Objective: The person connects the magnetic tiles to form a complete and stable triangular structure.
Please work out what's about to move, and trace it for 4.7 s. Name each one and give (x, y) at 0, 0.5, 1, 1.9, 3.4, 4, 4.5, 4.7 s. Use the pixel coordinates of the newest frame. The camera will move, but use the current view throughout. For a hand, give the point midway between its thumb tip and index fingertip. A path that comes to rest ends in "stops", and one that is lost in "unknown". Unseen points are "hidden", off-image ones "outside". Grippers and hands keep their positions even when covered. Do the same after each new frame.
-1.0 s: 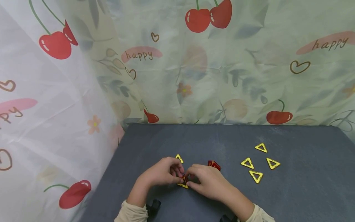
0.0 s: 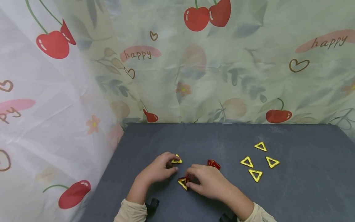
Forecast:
yellow and red triangular magnetic tile: (177, 160) (176, 165) (174, 168) (182, 178) (187, 181) stops
left hand: (180, 163) (179, 163) (176, 165) (183, 176) (186, 176) (186, 179) stops
right hand: (186, 180) (187, 181) (183, 182) (188, 181) (191, 179) (193, 181) stops

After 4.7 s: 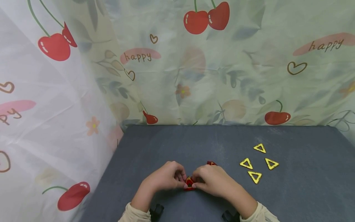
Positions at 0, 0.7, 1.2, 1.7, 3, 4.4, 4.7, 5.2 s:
left hand: (185, 181) (185, 184) (185, 184) (185, 183) (215, 172) (258, 175) (254, 176) (253, 177)
right hand: (192, 183) (196, 185) (196, 184) (197, 184) (257, 156) (270, 164) (269, 166) (268, 167)

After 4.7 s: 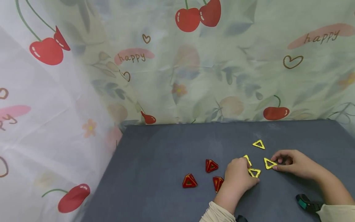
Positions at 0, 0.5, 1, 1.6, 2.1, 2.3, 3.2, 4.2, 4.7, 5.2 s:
yellow and red triangular magnetic tile: (270, 163) (268, 165) (262, 171) (260, 173) (259, 174) (259, 174) (257, 184) (255, 182) stops
left hand: (252, 173) (251, 174) (251, 175) (252, 174) (252, 174) (252, 175) (250, 173) (246, 173) stops
right hand: (268, 162) (267, 164) (261, 169) (258, 169) (259, 170) (259, 171) (256, 170) (260, 145) (257, 145) (254, 146)

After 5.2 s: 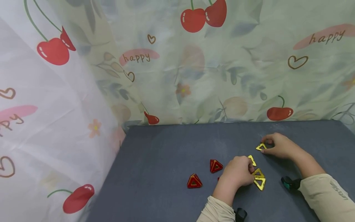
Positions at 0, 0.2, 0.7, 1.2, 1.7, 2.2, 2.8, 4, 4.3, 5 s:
yellow and red triangular magnetic tile: (262, 147) (265, 151) (272, 170) (273, 183) (269, 182) (270, 181) (269, 179) (265, 178) (265, 178) (258, 177)
left hand: (250, 173) (250, 174) (248, 173) (247, 173) (248, 173) (247, 174) (251, 175) (258, 176) (258, 177) (252, 178)
right hand: (258, 146) (261, 150) (265, 167) (267, 179) (267, 180) (267, 180) (263, 177) (261, 175) (261, 175) (257, 175)

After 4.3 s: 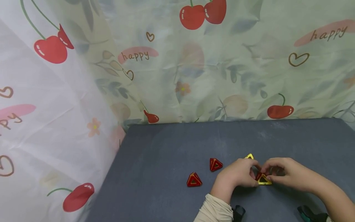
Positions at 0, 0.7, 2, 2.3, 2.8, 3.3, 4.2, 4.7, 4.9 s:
yellow and red triangular magnetic tile: (260, 177) (252, 176) (245, 172) (245, 172) (247, 173) (249, 174) stops
yellow and red triangular magnetic tile: (265, 181) (258, 180) (251, 175) (251, 175) (252, 175) (254, 175) (253, 176) hidden hidden
yellow and red triangular magnetic tile: (265, 176) (258, 176) (249, 171) stops
yellow and red triangular magnetic tile: (250, 157) (250, 157) (250, 160) (259, 163) (266, 175) (263, 177) (261, 176) (257, 175) (257, 175)
left hand: (258, 175) (252, 176) (245, 173) stops
right hand: (261, 173) (257, 173) (247, 160) (255, 162) (262, 173) (259, 175) (259, 175) (253, 170) (253, 169)

